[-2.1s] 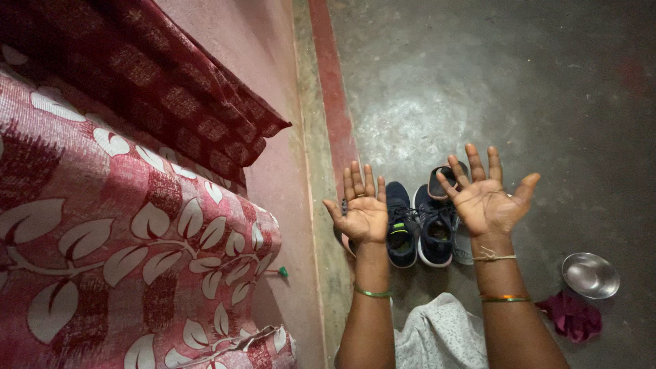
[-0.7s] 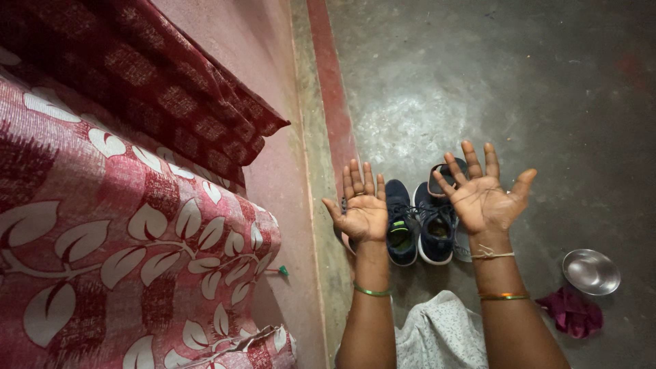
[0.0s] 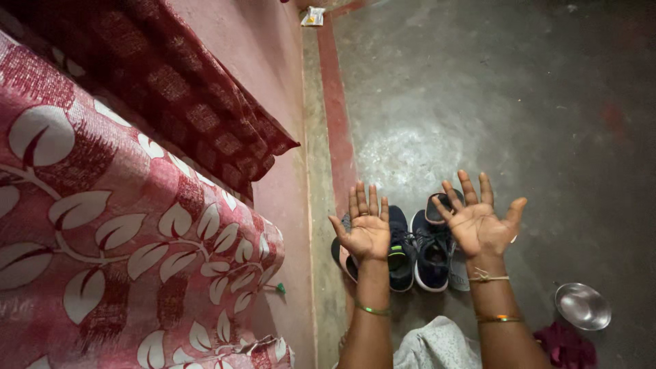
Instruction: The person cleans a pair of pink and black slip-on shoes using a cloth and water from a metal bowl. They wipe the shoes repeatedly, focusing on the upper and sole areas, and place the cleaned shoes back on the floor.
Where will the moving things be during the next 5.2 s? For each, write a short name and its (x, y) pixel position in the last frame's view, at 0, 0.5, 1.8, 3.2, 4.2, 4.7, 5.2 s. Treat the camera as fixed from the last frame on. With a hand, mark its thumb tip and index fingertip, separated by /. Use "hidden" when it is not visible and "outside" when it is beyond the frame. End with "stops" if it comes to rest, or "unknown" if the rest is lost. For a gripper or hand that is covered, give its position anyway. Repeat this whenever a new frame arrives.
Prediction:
small dark maroon cloth: hidden hidden (514, 301) (524, 347) (605, 319) (583, 311) (564, 305)
larger magenta cloth: (566, 347) (566, 347) (515, 299) (444, 257) (533, 366) stops
left hand: (328, 216)/(353, 185) (356, 210)/(365, 223) (454, 285)/(447, 280) (433, 249)/(434, 255) (498, 317)/(500, 313) (501, 305)/(501, 303) (505, 307)/(508, 305)
right hand: (528, 199)/(480, 171) (532, 210)/(510, 215) (512, 301)/(507, 293) (524, 346)/(533, 337) (607, 313)/(612, 305) (557, 310)/(567, 306) (550, 307)/(556, 298)

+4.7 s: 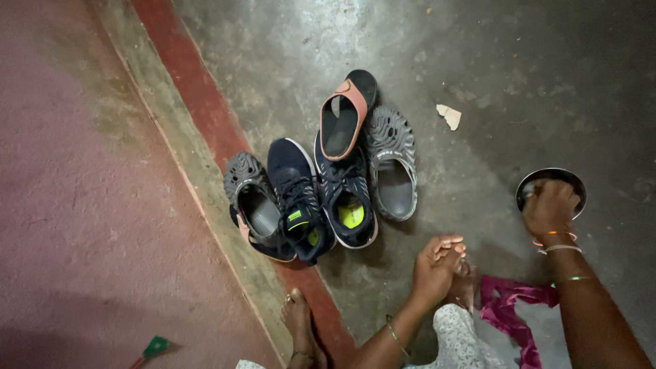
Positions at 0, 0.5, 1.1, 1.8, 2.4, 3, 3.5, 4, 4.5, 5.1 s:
small steel bowl: (551, 193) (550, 189) (470, 198) stops
small dark maroon cloth: (564, 194) (539, 186) (468, 198) (476, 201) (473, 185) (497, 212) (480, 189) (474, 184) (467, 179) (487, 198)
left hand: (459, 247)/(459, 240) (466, 237)/(469, 230) (439, 209)/(442, 198) (425, 213)/(441, 203) (417, 217)/(432, 206) (419, 217)/(433, 206) (432, 217)/(448, 204) (438, 225)/(437, 208) (375, 238)/(373, 227) (362, 143)/(332, 129)
right hand: (530, 192)/(541, 181) (522, 194)/(528, 179) (474, 199)/(474, 186) (480, 199)/(471, 190) (476, 208)/(458, 186) (497, 186)/(494, 199) (489, 175)/(481, 190) (485, 175)/(479, 197) (460, 180)/(461, 173) (485, 202)/(493, 187)

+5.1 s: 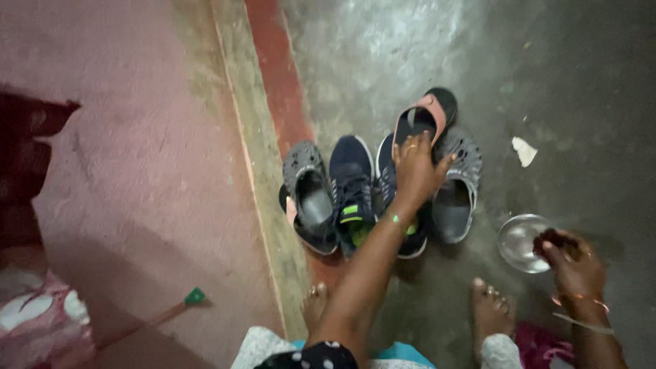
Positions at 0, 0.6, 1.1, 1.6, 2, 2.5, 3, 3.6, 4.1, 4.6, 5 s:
pink and black slip-on sandal: (426, 121) (453, 102) (351, 204) (386, 242) (370, 260) (364, 259) (355, 274) (358, 295) (356, 287) (346, 267) (344, 267)
small dark maroon cloth: (549, 244) (576, 263) (391, 267) (363, 302) (334, 336) outside outside outside outside hidden hidden
left hand: (451, 154)/(426, 133) (410, 166)/(417, 145) outside (226, 316)/(304, 295) (224, 332)/(347, 313) (263, 316)/(311, 264) (252, 368)/(283, 271) outside/(287, 302) outside/(288, 307) (243, 358)/(267, 268) (237, 362)/(248, 256)
right hand: (548, 247)/(559, 236) (589, 246)/(579, 239) (327, 289)/(383, 257) outside/(366, 354) (418, 287)/(420, 230) outside outside outside outside outside outside

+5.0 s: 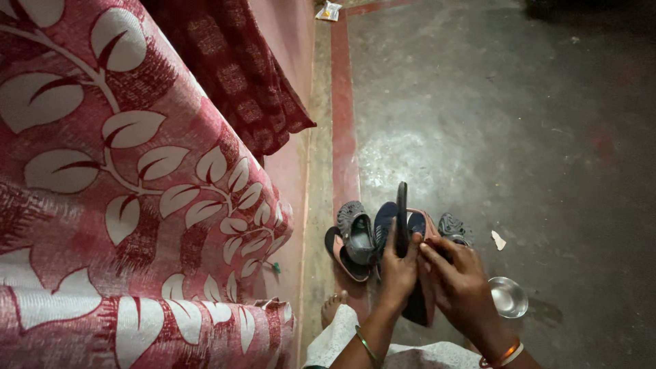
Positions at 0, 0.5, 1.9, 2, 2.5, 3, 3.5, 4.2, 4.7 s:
pink and black slip-on sandal: (414, 256) (407, 248) (413, 242) (411, 244) (403, 236) (433, 271) (393, 242) stops
left hand: (419, 233)/(401, 215) (401, 227)/(377, 218) (419, 230)/(385, 213) (413, 227)/(385, 209) (401, 223)/(371, 211) (421, 239)/(431, 235) (373, 218)/(378, 220) (372, 229)/(395, 222) (367, 229)/(386, 222)
right hand: (427, 267)/(425, 244) (432, 299)/(419, 278) (427, 257)/(430, 238) (424, 261)/(424, 245) (423, 282)/(418, 266) (446, 259)/(447, 241) (433, 292)/(421, 274) (417, 263)/(411, 243) (446, 247)/(446, 233)

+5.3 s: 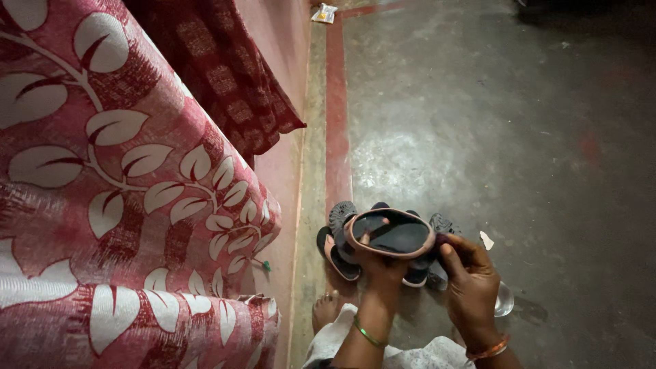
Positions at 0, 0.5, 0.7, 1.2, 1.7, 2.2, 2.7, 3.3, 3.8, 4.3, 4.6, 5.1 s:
pink and black slip-on sandal: (391, 234) (401, 257) (403, 255) (403, 259) (415, 282) (402, 255) (410, 269) (397, 265) (406, 269) (415, 264) stops
small dark maroon cloth: (441, 241) (436, 248) (434, 245) (429, 257) (482, 225) (419, 269) (434, 260) hidden hidden (461, 251) (435, 257) (443, 248)
left hand: (367, 218)/(387, 216) (396, 229)/(424, 233) (396, 230)/(422, 234) (389, 231)/(416, 235) (423, 235)/(450, 243) (384, 235)/(406, 237) (387, 248)/(407, 246) (398, 231)/(415, 223) (396, 226)/(416, 222) (410, 237)/(421, 235) (416, 231)/(428, 233) (421, 237)/(423, 230)
right hand: (448, 249)/(448, 238) (440, 255)/(439, 241) (438, 255)/(437, 239) (430, 267)/(433, 250) (482, 234)/(488, 221) (425, 279)/(425, 264) (436, 266)/(435, 251) (422, 293)/(417, 277) (424, 279)/(420, 264) (466, 259)/(468, 237) (434, 264)/(433, 246) (446, 252)/(447, 238)

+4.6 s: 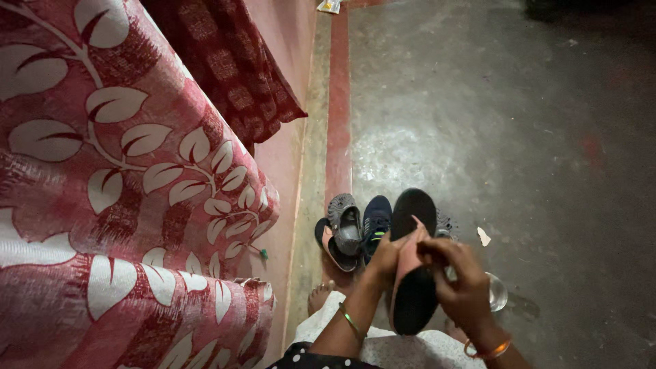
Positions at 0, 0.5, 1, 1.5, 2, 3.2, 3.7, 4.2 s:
pink and black slip-on sandal: (413, 261) (416, 260) (416, 264) (417, 259) (411, 258) (390, 246) (374, 233) (376, 227)
small dark maroon cloth: (433, 253) (441, 245) (441, 248) (441, 245) (432, 253) (431, 257) (436, 252) (440, 236)
left hand: (414, 227)/(426, 231) (419, 234)/(422, 227) (420, 237)/(417, 227) (424, 234)/(423, 223) (416, 230)/(416, 221) (400, 224)/(398, 210) (363, 206)/(367, 201) (352, 210)/(360, 205)
right hand: (431, 260)/(431, 242) (443, 248)/(445, 235) (435, 251)/(438, 236) (435, 250)/(439, 236) (431, 256)/(436, 243) (433, 263)/(431, 248) (445, 262)/(439, 252) (445, 247)/(446, 235)

